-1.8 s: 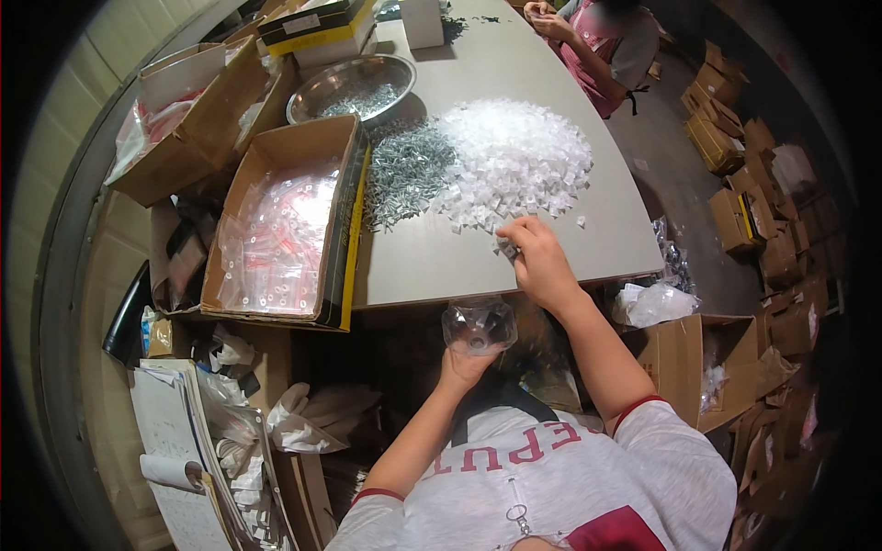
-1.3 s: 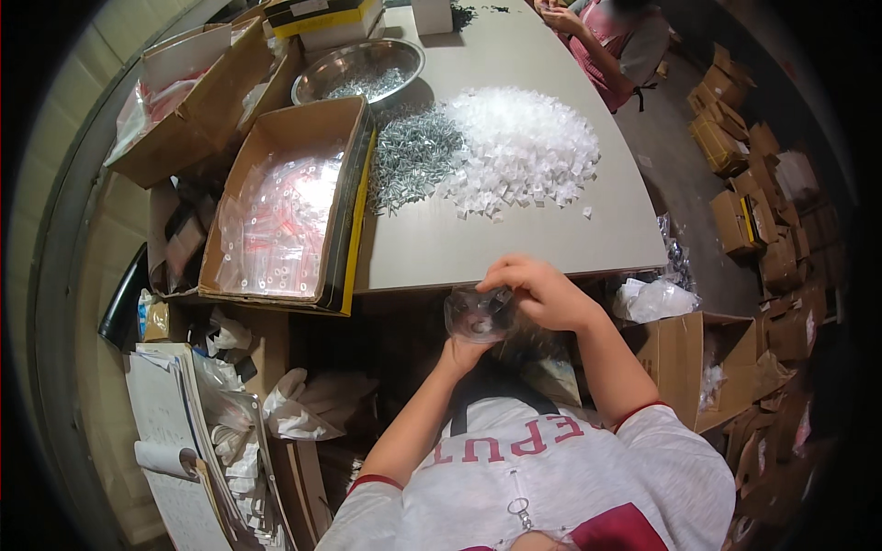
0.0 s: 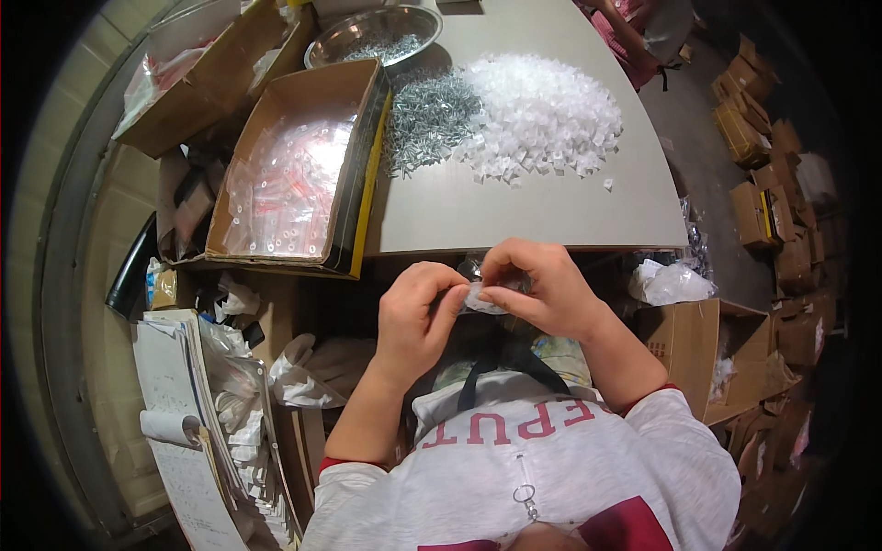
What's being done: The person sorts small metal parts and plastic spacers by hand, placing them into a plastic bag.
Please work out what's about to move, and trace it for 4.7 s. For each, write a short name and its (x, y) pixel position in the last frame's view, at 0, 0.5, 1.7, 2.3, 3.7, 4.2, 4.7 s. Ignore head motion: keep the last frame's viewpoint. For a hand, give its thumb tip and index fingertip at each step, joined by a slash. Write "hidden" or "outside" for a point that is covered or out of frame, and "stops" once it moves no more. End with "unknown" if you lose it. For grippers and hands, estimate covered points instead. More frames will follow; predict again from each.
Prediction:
small clear zip bag: (482, 299) (522, 288) hidden hidden hidden hidden hidden
small clear zip bag: hidden hidden hidden (423, 231) (463, 298) (460, 293) (452, 326)
left hand: (463, 288)/(460, 285) (485, 275)/(479, 274) (284, 184)/(286, 183) (408, 196)/(413, 201) (482, 304)/(478, 305) (468, 307)/(464, 317) (427, 275)/(422, 318)
right hand: (484, 299)/(491, 288) (562, 294)/(570, 290) (620, 273)/(627, 263) (492, 283)/(494, 259) (503, 309)/(499, 304) (499, 313)/(489, 305) (505, 359)/(474, 348)

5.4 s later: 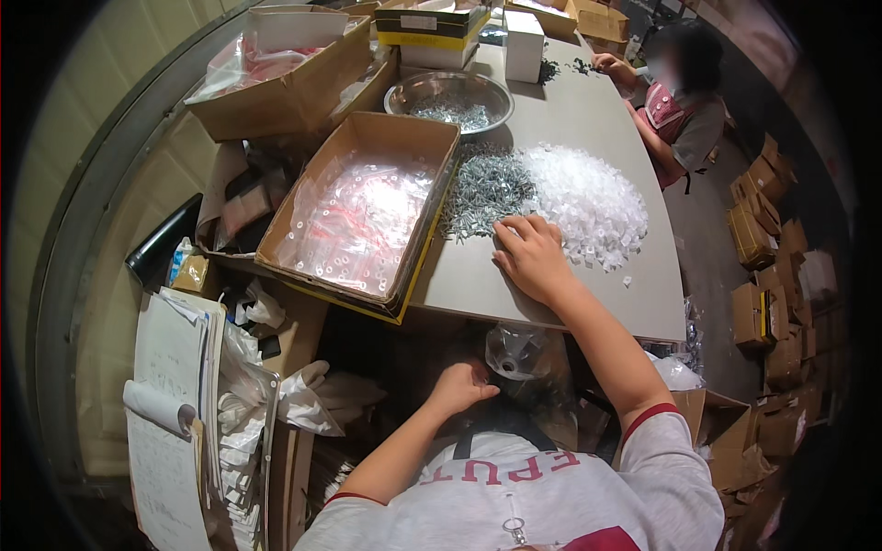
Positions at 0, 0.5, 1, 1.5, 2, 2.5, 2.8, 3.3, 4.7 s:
small bunch of metal screws: hidden hidden hidden hidden (488, 259) (506, 279) (506, 279) (506, 279) hidden
left hand: (497, 391)/(482, 379) (526, 380)/(520, 373) (527, 383)/(520, 369) (522, 388)/(521, 373) (528, 383)/(522, 360) (528, 382)/(517, 371) (530, 381)/(515, 372) (531, 383)/(519, 370) (533, 377)/(525, 365)
right hand: (502, 253)/(500, 229) (510, 250)/(508, 225) (493, 241)/(502, 218) (467, 280)/(481, 230) (481, 305)/(493, 252) (546, 311)/(551, 267) (564, 298)/(555, 268) (531, 309)/(533, 303) (518, 308)/(520, 302)

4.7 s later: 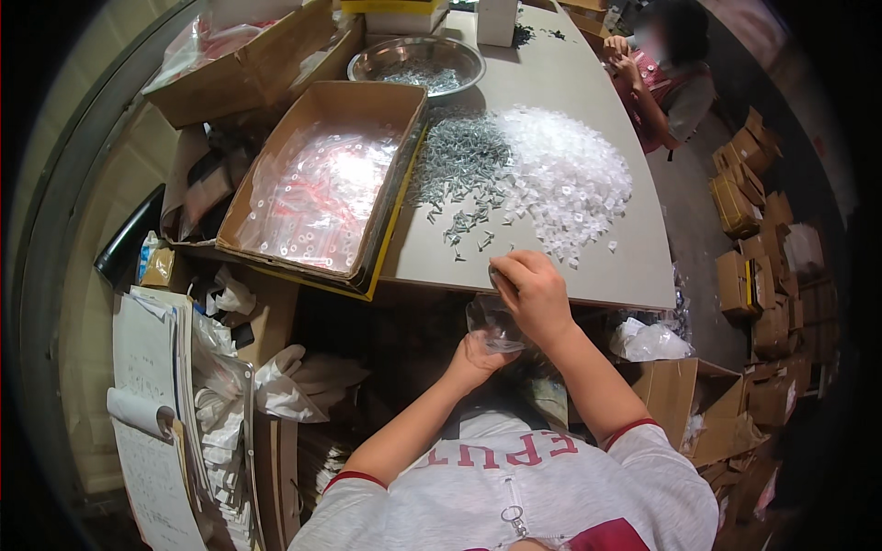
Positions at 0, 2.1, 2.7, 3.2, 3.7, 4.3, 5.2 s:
few white plastic spacers: hidden (512, 249) (531, 253) (521, 250) (490, 331) hidden hidden
left hand: (518, 350)/(510, 337) (512, 350)/(504, 331) (513, 351)/(502, 332) (511, 353)/(502, 324) (514, 347)/(512, 320) (506, 355)/(505, 333) (501, 351)/(498, 330)
right hand: (499, 278)/(501, 271) (512, 282)/(511, 264) (535, 264)/(529, 246) (537, 253)/(535, 235) (507, 308)/(510, 300) (490, 366)/(487, 331) (493, 360)/(487, 333)

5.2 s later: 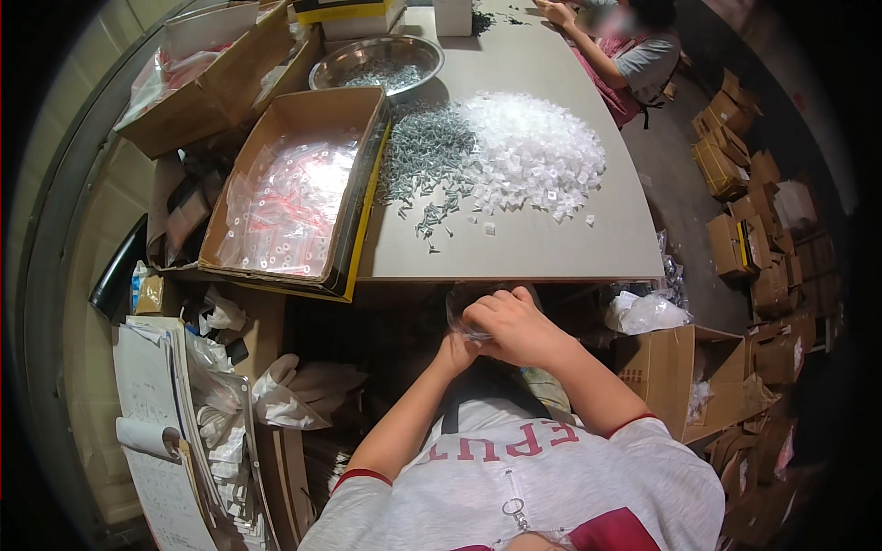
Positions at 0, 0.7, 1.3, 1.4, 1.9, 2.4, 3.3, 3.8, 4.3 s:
small clear zip bag: (474, 335) (473, 364) (543, 335) (646, 317) hidden hidden hidden hidden hidden
small clear zip bag: hidden hidden hidden hidden hidden (299, 156) (459, 346) (472, 338) (446, 358)
left hand: (492, 339)/(487, 318) (465, 363)/(462, 354) (483, 327)/(479, 320) (425, 232)/(423, 224) (312, 150)/(305, 156) (310, 159)/(286, 180) (464, 342)/(458, 354) (471, 342)/(463, 349) (425, 315)/(445, 345)
right hand: (482, 348)/(473, 321) (475, 373)/(482, 356) (571, 350)/(580, 345) (661, 337)/(668, 339) (645, 329)/(652, 320) (530, 319)/(536, 300) (473, 359)/(468, 337) (488, 338)/(476, 331) (470, 391)/(449, 376)

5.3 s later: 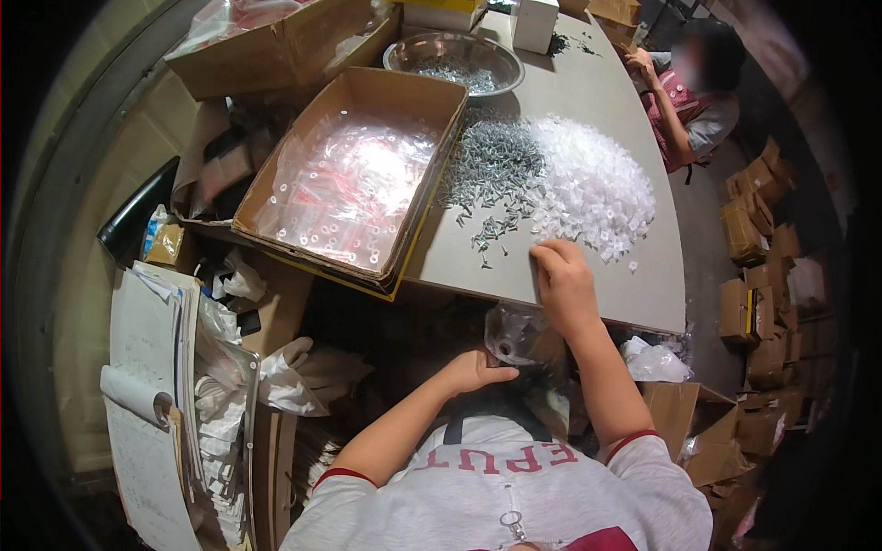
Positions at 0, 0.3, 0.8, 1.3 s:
left hand: (513, 377)/(508, 360) (525, 370)/(518, 356) (530, 364)/(521, 347) (523, 366)/(522, 345)
right hand: (543, 265)/(536, 250) (520, 249)/(507, 225) (518, 261)/(496, 232) (536, 279)/(529, 250)

